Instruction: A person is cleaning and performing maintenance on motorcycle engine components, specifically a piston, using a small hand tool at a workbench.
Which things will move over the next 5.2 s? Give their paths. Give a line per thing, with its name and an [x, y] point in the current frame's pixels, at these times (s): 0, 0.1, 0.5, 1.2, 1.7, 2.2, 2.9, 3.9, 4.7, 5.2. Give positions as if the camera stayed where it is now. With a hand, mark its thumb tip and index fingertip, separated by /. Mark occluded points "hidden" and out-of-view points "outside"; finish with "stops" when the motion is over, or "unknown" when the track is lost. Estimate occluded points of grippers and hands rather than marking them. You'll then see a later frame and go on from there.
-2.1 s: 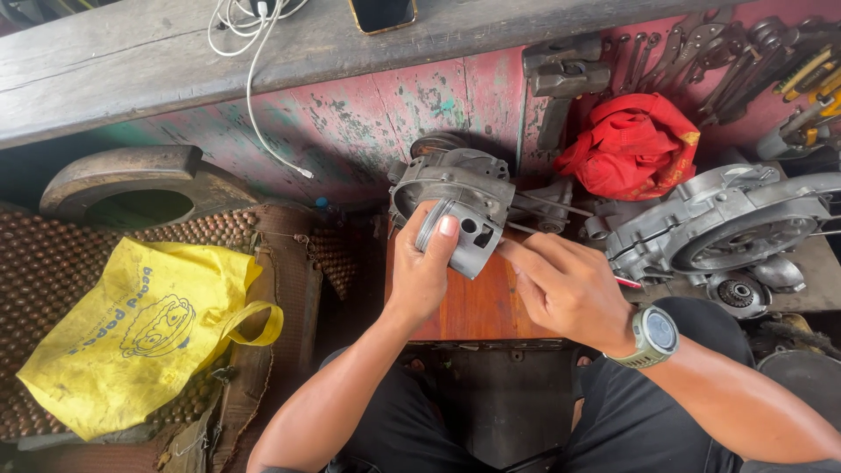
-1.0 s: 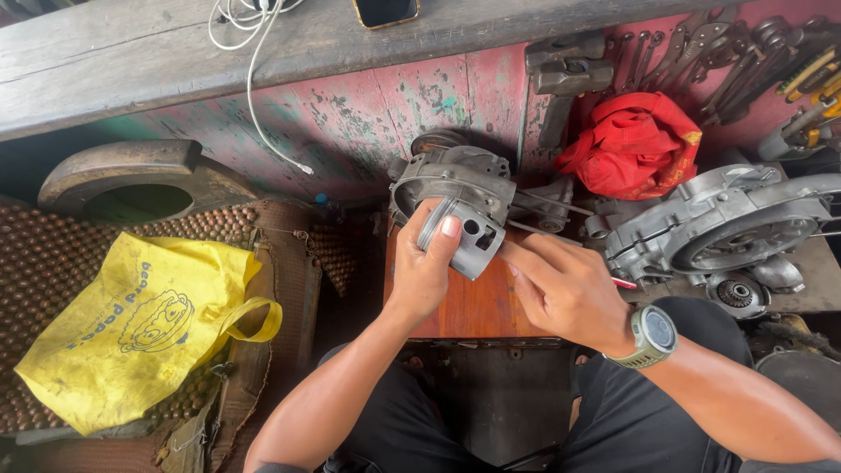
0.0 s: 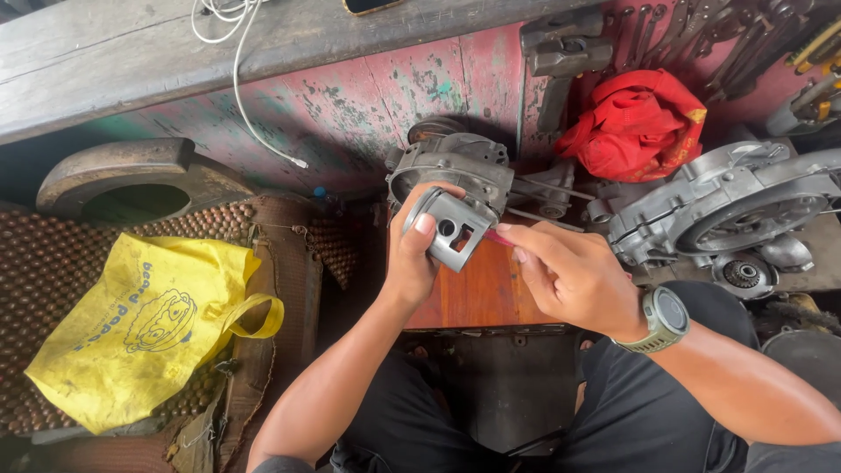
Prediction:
silver metal piston: [449, 229] [449, 228] [458, 220] [463, 220] [469, 213] [464, 221] [467, 227] [471, 232] [488, 230] [483, 229]
red-handled toothbrush: [501, 238] [498, 234] [508, 232] [505, 239] [507, 234] [491, 239] [501, 246] [569, 227] [589, 212] [592, 210]
left hand: [430, 211]/[458, 191] [429, 213]/[459, 191] [435, 199]/[479, 174] [447, 202]/[472, 169] [455, 208]/[463, 165] [445, 200]/[458, 185] [456, 208]/[455, 196] [441, 210]/[479, 201] [463, 199]/[495, 204] [453, 197]/[488, 203]
right hand: [526, 248]/[501, 231] [529, 244]/[500, 228] [528, 236]/[497, 221] [525, 243]/[506, 236] [526, 241]/[507, 237] [515, 245]/[501, 250] [516, 247]/[505, 257] [534, 222]/[522, 219] [543, 211]/[524, 222] [549, 209]/[527, 217]

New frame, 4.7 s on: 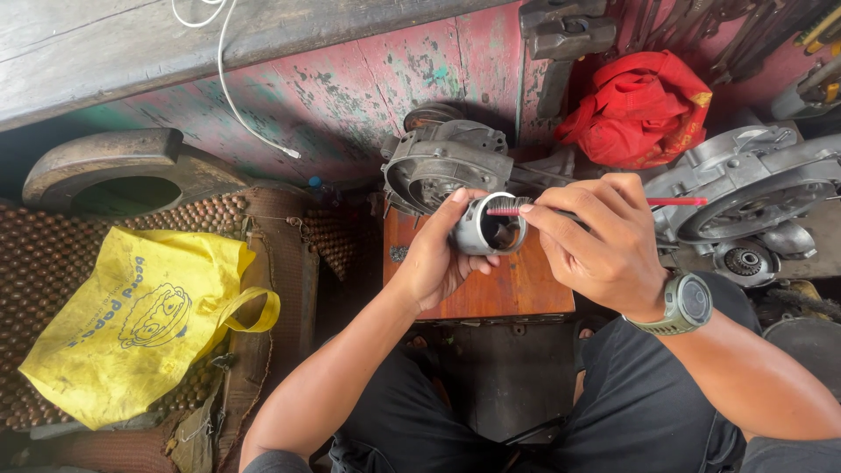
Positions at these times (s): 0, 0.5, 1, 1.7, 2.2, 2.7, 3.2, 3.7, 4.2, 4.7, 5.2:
red-handled toothbrush: [591, 206] [594, 204] [592, 203] [594, 203] [595, 204] [597, 204] [600, 203] [603, 201] stops
left hand: [461, 194]/[494, 198] [451, 191]/[487, 197] [460, 204]/[489, 199] [458, 198]/[492, 205] [458, 211]/[490, 208] [454, 204]/[486, 205] [459, 204]/[492, 209] [453, 199]/[486, 204] [459, 209]/[489, 205] [456, 207]/[489, 206] [451, 214]/[486, 200]

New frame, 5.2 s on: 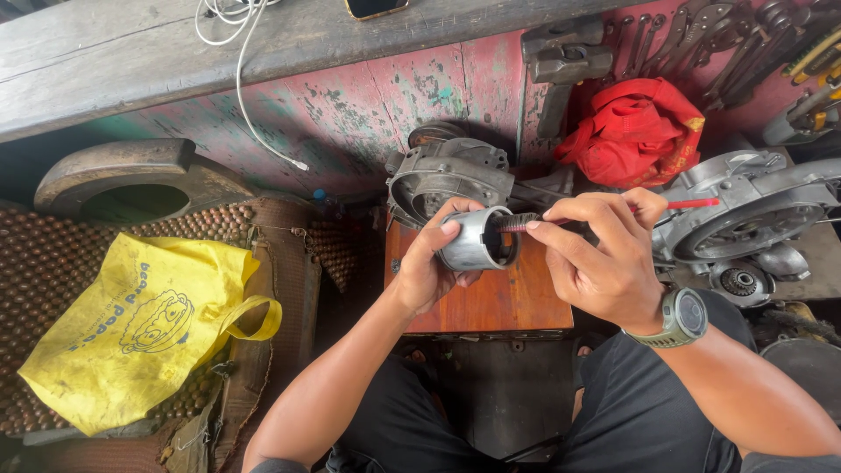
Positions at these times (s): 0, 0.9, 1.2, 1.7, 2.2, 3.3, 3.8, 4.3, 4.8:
left hand: [455, 226]/[488, 213] [460, 230]/[491, 221] [461, 228]/[491, 222] [458, 223]/[490, 215] [461, 232]/[490, 215] [504, 291]/[497, 227] [502, 287]/[496, 222] [498, 276]/[493, 210] [486, 272]/[483, 207]

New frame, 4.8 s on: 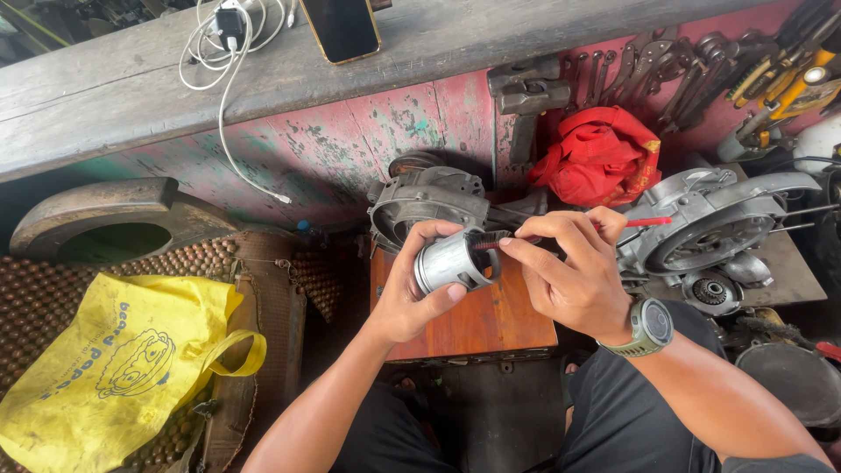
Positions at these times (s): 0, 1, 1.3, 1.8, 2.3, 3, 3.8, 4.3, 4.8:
left hand: [463, 294]/[458, 232] [442, 277]/[454, 230] stops

